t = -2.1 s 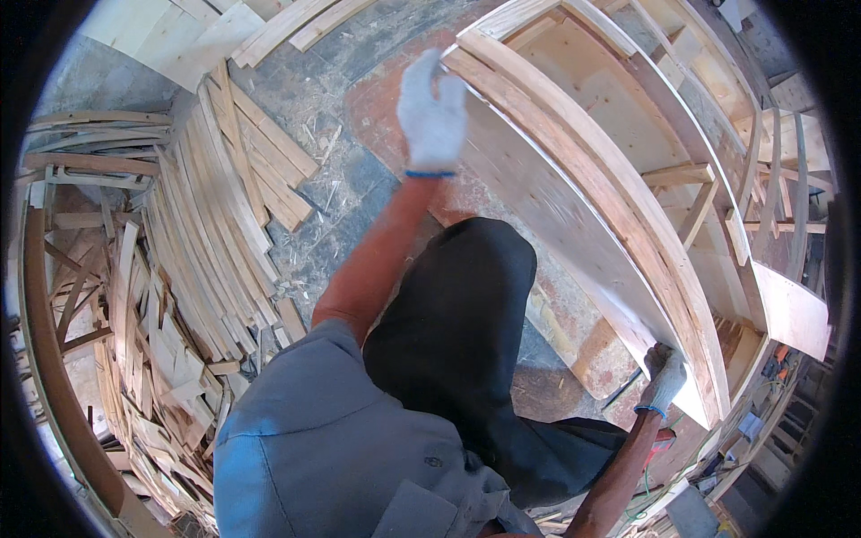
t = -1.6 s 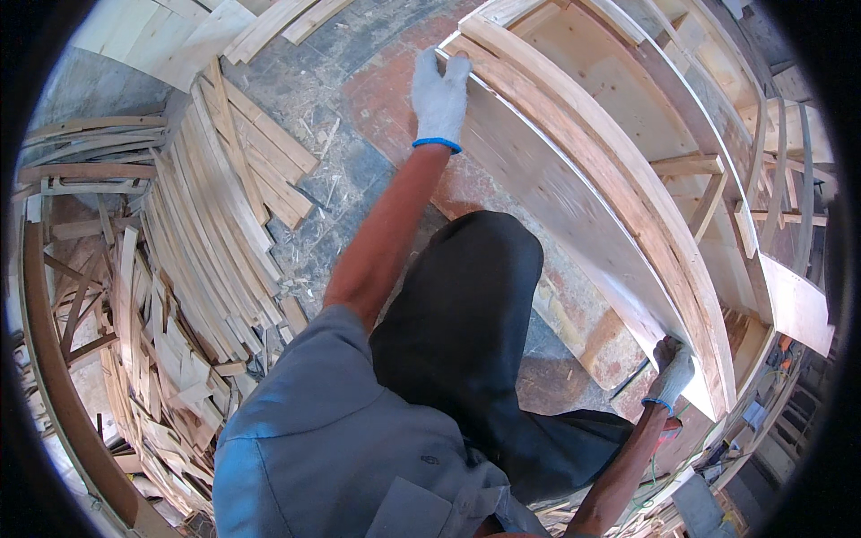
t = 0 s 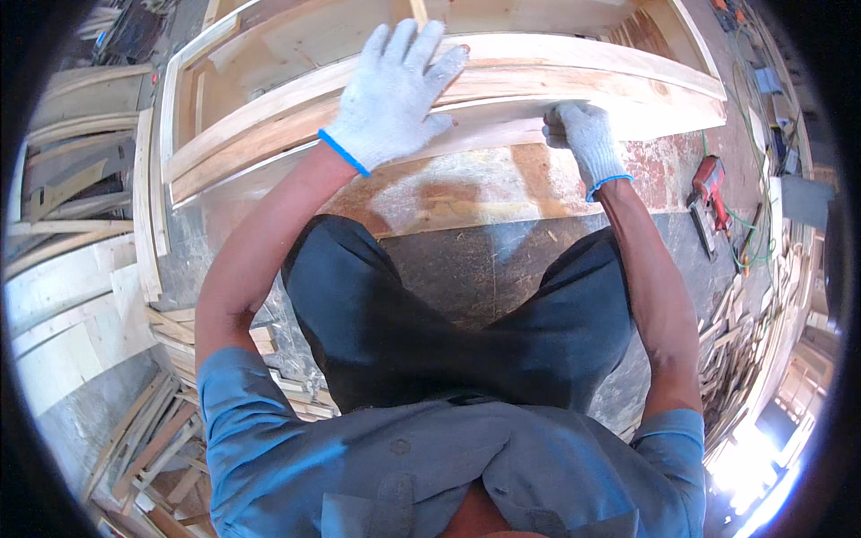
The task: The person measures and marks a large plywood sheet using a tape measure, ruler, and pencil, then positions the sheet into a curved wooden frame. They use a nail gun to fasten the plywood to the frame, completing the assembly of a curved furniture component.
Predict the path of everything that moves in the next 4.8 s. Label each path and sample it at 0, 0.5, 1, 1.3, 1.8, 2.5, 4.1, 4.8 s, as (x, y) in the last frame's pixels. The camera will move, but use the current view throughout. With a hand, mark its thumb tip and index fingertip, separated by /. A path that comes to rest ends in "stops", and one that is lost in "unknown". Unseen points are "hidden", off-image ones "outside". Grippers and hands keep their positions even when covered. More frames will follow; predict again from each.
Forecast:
red pneumatic nail gun: (708, 196) (708, 196) (708, 196) (707, 193) (706, 199) (693, 243) (686, 208) (700, 226)
pale plywood sheet: (471, 130) (509, 124) (570, 112) (546, 106) (541, 98) (554, 91) (545, 91) (544, 88)
left hand: (446, 114)/(462, 50) (435, 112)/(454, 50) (398, 108)/(417, 45) (377, 110)/(389, 47) (368, 113)/(379, 47) (356, 98)/(358, 31) (371, 108)/(393, 44) (369, 109)/(390, 45)
right hand: (558, 108)/(548, 117) (544, 116)/(544, 130) (669, 190)/(664, 194) (698, 209)/(696, 214) (687, 205)/(691, 213) (599, 131)/(591, 127) (696, 233)/(700, 232) (683, 242)/(679, 239)

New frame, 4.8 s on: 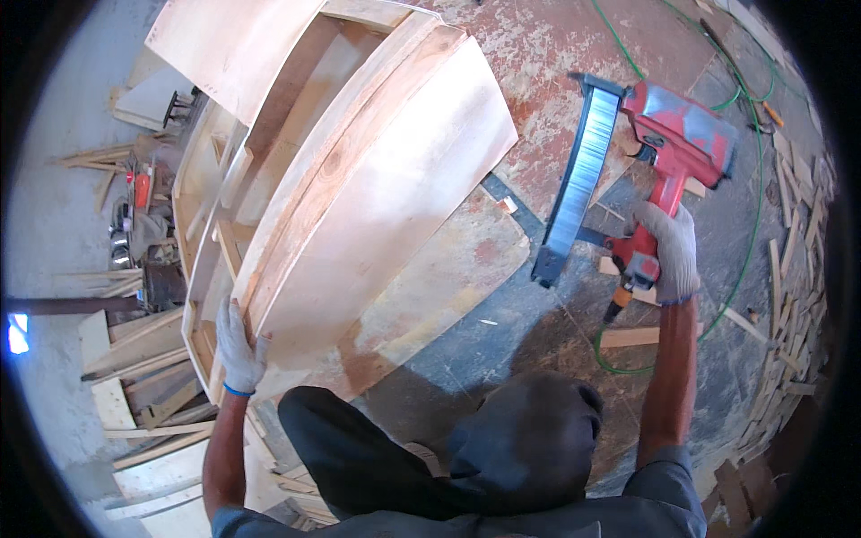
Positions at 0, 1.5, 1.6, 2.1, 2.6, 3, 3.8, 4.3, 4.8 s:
red pneumatic nail gun: (652, 159) (598, 218) (607, 230) (613, 233) (613, 233) (613, 233) (606, 230) (593, 204) (568, 157)
pale plywood sheet: (383, 195) (362, 200) (364, 195) (361, 195) (356, 200) (363, 203) (376, 196) (374, 199) (373, 204)
right hand: (642, 205)/(640, 202) (601, 221)/(597, 225) (608, 228)/(604, 228) (518, 202)/(505, 199) (477, 181)/(474, 176) (535, 195)/(533, 184) (613, 244)/(613, 241) (589, 221)/(582, 236) (551, 197)/(550, 214)

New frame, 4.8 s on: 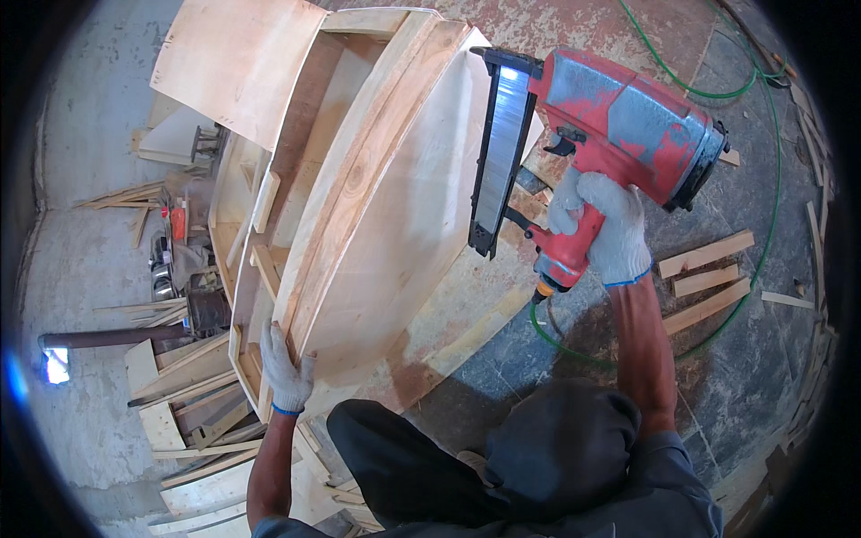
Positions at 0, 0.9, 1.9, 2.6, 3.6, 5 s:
red pneumatic nail gun: (592, 141) (599, 133) (548, 209) (534, 254) (524, 287) (332, 454)
pale plywood sheet: (410, 215) (410, 216) (398, 256) (307, 432) stops
left hand: (309, 354)/(272, 326) (310, 355)/(273, 326) (311, 356)/(274, 327) (322, 346)/(283, 316) (304, 396)/(271, 391) (295, 399)/(289, 390)
right hand: (580, 187)/(582, 205) (571, 174)/(577, 194) (521, 264)/(532, 287) (543, 305)/(549, 303) (530, 309)/(539, 300) (350, 469)/(322, 438)

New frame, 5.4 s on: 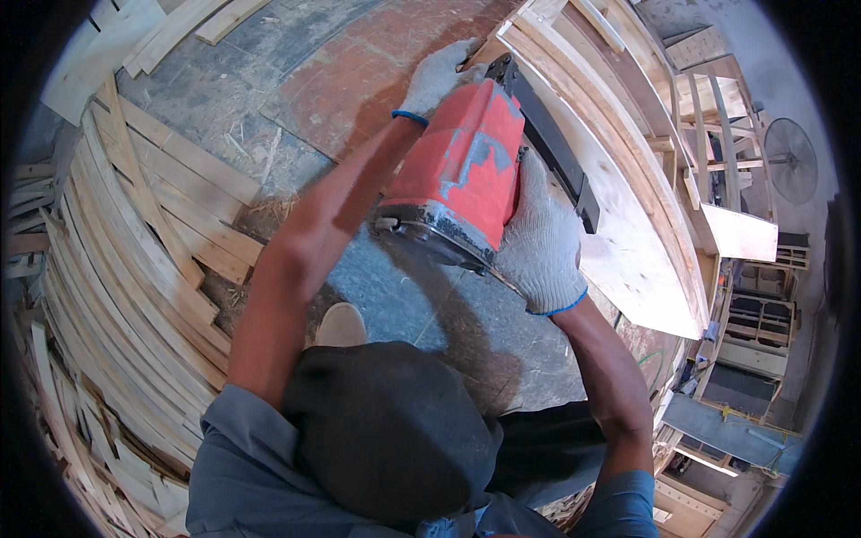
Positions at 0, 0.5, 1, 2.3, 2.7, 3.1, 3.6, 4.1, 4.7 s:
red pneumatic nail gun: (474, 161) (463, 152) (451, 148) (535, 221) (536, 221) (552, 225) (575, 275) (598, 273) (593, 269)
left hand: (486, 68)/(478, 42) (487, 73)/(482, 45) (411, 83)/(409, 68) (537, 148)/(550, 170) (547, 148)/(555, 167) (553, 153)/(563, 172) (536, 85)/(556, 60) (521, 72)/(541, 51) (549, 57)/(552, 35)
right hand: (464, 209)/(518, 154) (456, 194)/(511, 146) (443, 185)/(494, 147) (550, 253)/(577, 204) (539, 252)/(574, 211) (559, 255)/(583, 220) (582, 304)/(607, 263) (597, 301)/(625, 263) (610, 290)/(622, 272)

